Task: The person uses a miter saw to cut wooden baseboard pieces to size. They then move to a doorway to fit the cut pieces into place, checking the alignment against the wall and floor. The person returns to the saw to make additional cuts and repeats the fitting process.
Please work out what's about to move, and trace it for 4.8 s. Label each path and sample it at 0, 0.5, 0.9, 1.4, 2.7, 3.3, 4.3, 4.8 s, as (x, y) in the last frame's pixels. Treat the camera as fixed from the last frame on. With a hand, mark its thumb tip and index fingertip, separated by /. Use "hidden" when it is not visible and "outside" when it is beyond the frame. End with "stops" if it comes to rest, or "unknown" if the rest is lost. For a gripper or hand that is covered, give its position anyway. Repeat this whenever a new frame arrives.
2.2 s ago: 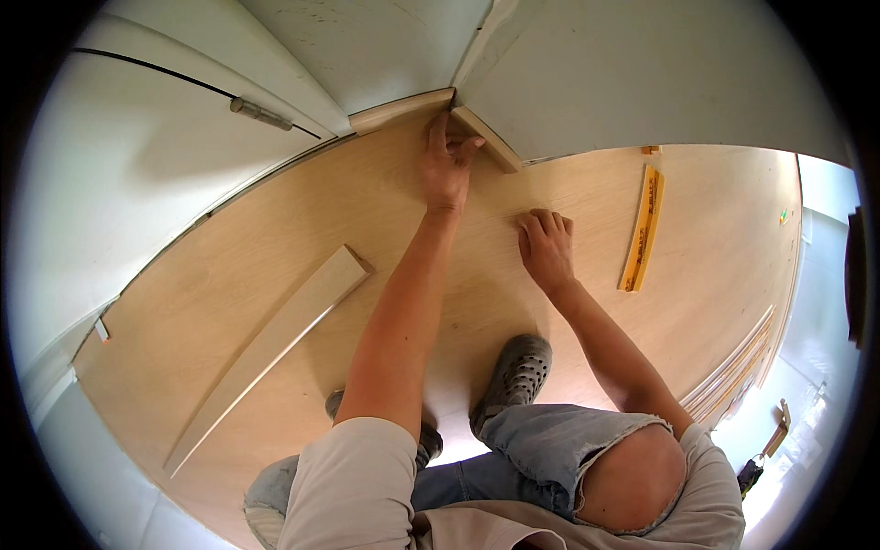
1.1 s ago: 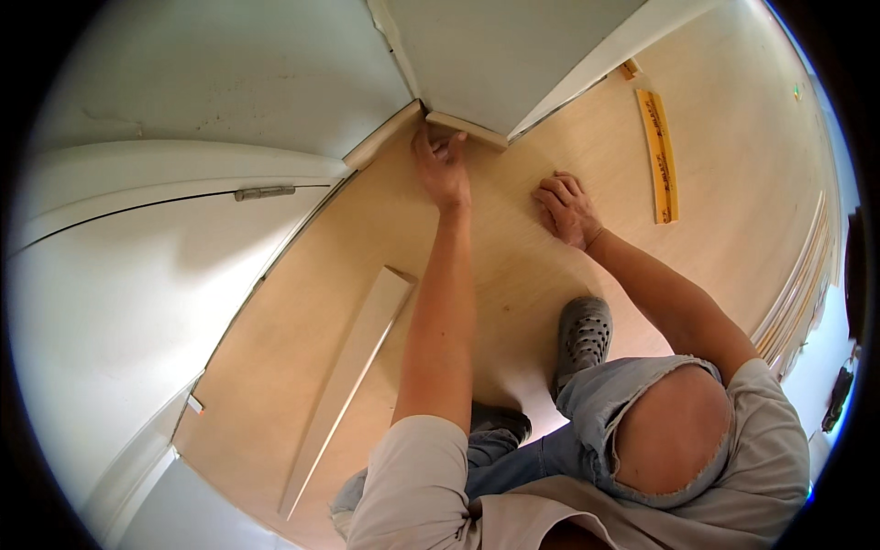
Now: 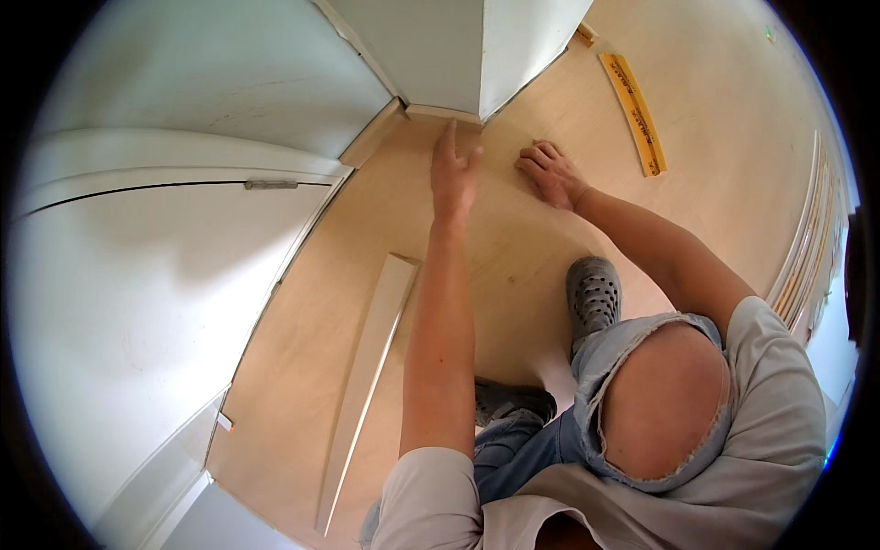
long wooden baseboard with yellow backing: (364, 378) (364, 378) (365, 371) (369, 381) (446, 343) (446, 340) (448, 328) (436, 327)
short wooden baseboard piece: (444, 115) (444, 115) (447, 115) (596, 203) (529, 255) stops
left hand: (478, 149)/(449, 118) (469, 165)/(448, 135) (384, 323)/(380, 297) (376, 395)/(348, 373) (424, 412)/(403, 376) (417, 402)/(409, 382) (449, 406)/(438, 392) (442, 403)/(434, 389)
right hand: (533, 181)/(520, 163) (512, 160)/(511, 144) (477, 128)/(491, 125) (620, 189)/(635, 197) (505, 227)/(517, 252) (508, 212)/(521, 234) (449, 198)/(469, 213) (446, 219)/(463, 232)

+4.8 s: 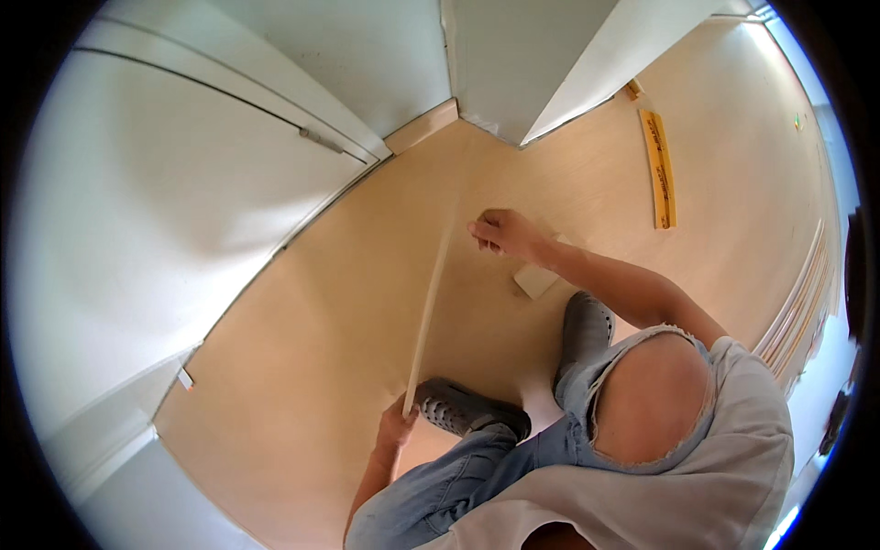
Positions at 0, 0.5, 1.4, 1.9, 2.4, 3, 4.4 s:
long wooden baseboard with yellow backing: (424, 330) (404, 370) hidden hidden hidden hidden hidden
left hand: (419, 405)/(412, 389) (379, 462)/(373, 444) unknown
right hand: (470, 223)/(482, 240) (635, 266)/(625, 261) outside outside unknown

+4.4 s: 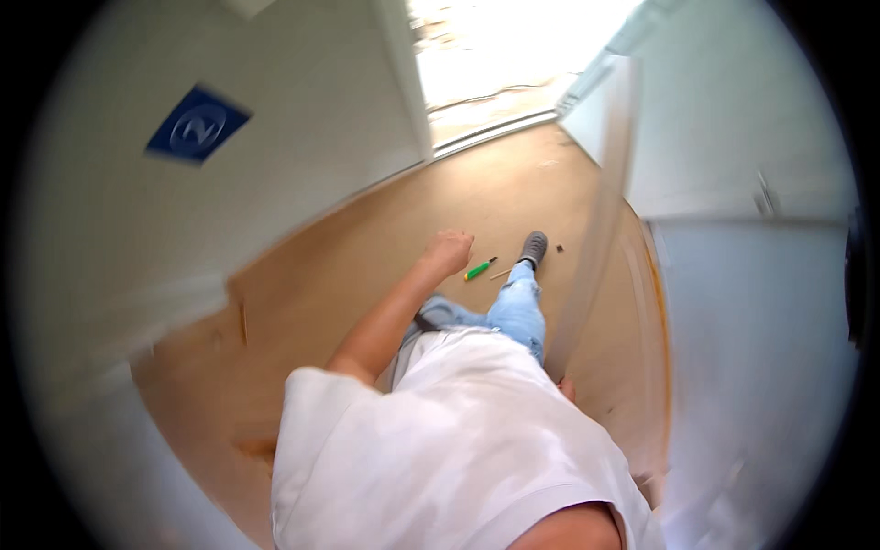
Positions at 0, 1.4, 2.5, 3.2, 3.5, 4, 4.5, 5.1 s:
long wooden baseboard with yellow backing: (588, 261) outside outside (454, 29) (467, 40) (463, 31) (443, 25) (445, 25)
red pencil: hidden hidden outside (494, 3) (484, 5) (467, 10) (452, 14) (452, 14)
left hand: (469, 251)/(467, 242) (458, 149)/(454, 153) (460, 40)/(458, 50) (415, 63)/(411, 69) (392, 71)/(378, 71) (380, 78)/(372, 76) (384, 74)/(380, 75) (424, 44)/(421, 53)
right hand: (547, 383)/(557, 385) outside outside (497, 11)/(499, 8) (507, 23)/(507, 20) (494, 22)/(495, 19) (452, 24)/(454, 20) (453, 24)/(454, 20)

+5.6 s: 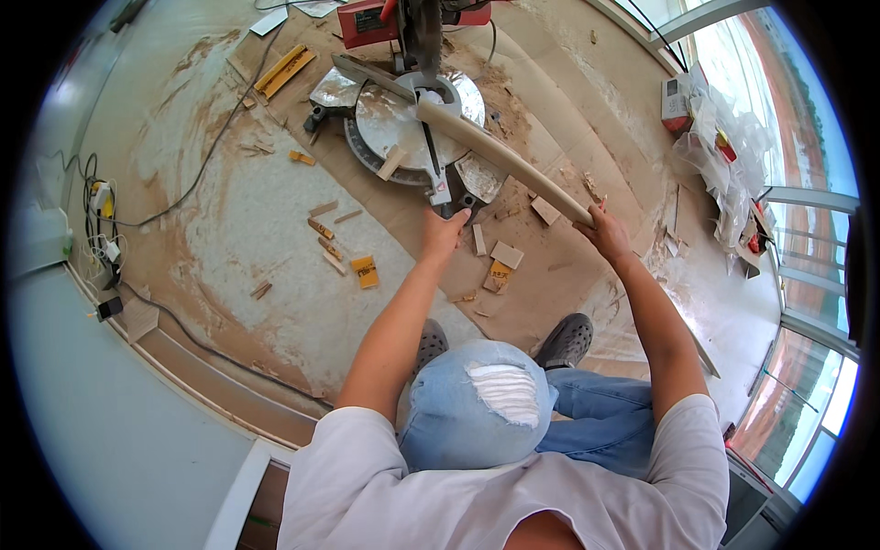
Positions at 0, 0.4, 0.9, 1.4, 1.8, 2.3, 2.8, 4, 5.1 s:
long wooden baseboard with yellow backing: (571, 208) (572, 215) (559, 209) (559, 216) (561, 217) (644, 287) (555, 211) (627, 268) (597, 242)
red miter saw: (417, 89) (417, 74) (417, 74) (417, 74) (417, 74) (417, 74) (411, 78) (447, 90) (456, 98)
red pencil: (602, 203) (604, 210) (583, 197) (519, 143) (513, 141) (510, 145) (503, 140) (500, 134) (505, 139)
left hand: (469, 211)/(455, 212) (495, 171)/(502, 154) (480, 145)/(486, 146) (479, 143)/(483, 144) (474, 144)/(477, 142) (551, 94)/(560, 87) outside outside (522, 24)/outside
right hand: (577, 223)/(591, 217) (578, 235)/(591, 229) (563, 224)/(572, 213) (500, 172)/(512, 161) (496, 171)/(506, 159) (496, 166)/(505, 160) (492, 163)/(500, 159) (491, 159)/(497, 156) (499, 158)/(503, 157)

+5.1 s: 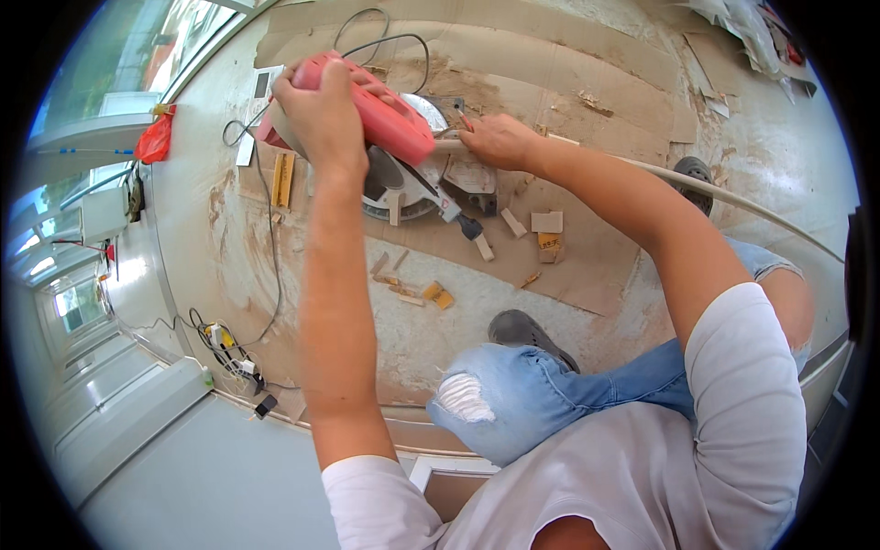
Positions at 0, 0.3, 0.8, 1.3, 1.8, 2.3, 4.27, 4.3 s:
long wooden baseboard with yellow backing: (619, 159) (594, 155) (767, 100) hidden hidden hidden outside outside
red miter saw: (385, 137) (329, 139) (357, 146) (357, 146) (357, 146) (357, 146) hidden hidden
red pencil: (466, 122) (496, 126) (744, 44) hidden hidden hidden outside outside
left hand: (343, 65)/(312, 58) (237, 31)/(248, 39) outside unknown
right hand: (473, 144)/(477, 139) (493, 161)/(496, 137) (743, 107)/(738, 78) unknown

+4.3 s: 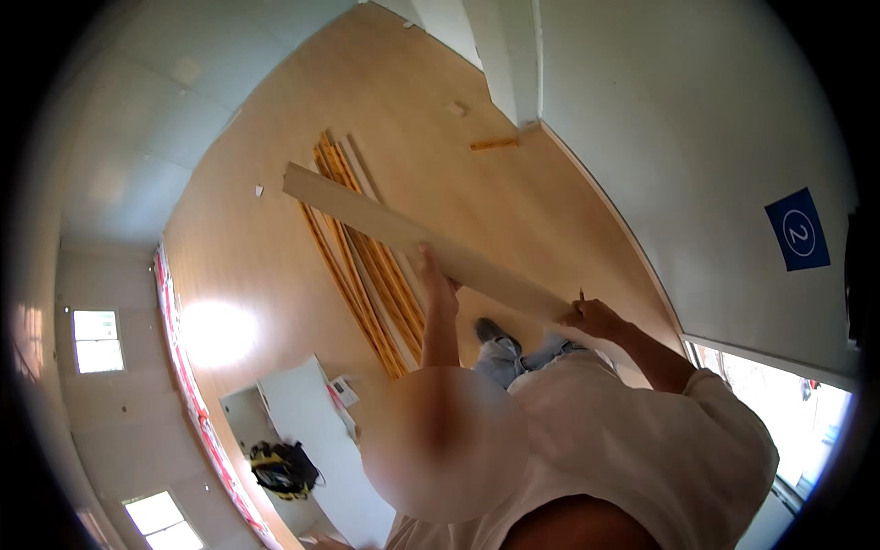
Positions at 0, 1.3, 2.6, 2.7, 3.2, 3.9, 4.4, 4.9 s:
long wooden baseboard with yellow backing: (474, 271) (420, 163) (362, 100) (362, 96) (378, 127) (378, 131) (371, 144) (371, 145)
red pencil: (582, 296) hidden hidden hidden hidden hidden (325, 147) (328, 166)
left hand: (423, 248)/(446, 249) (310, 173)/(313, 176) (413, 60)/(422, 66) (411, 62)/(418, 69) (421, 102)/(423, 102) (417, 124)/(417, 124) (414, 133)/(412, 134) (414, 119)/(413, 121)
right hand: (563, 325)/(575, 318) (419, 162)/(432, 177) (341, 113)/(339, 118) (337, 110)/(334, 114) (358, 137)/(355, 141) (353, 137)/(348, 142) (330, 155)/(330, 153) (336, 172)/(331, 174)

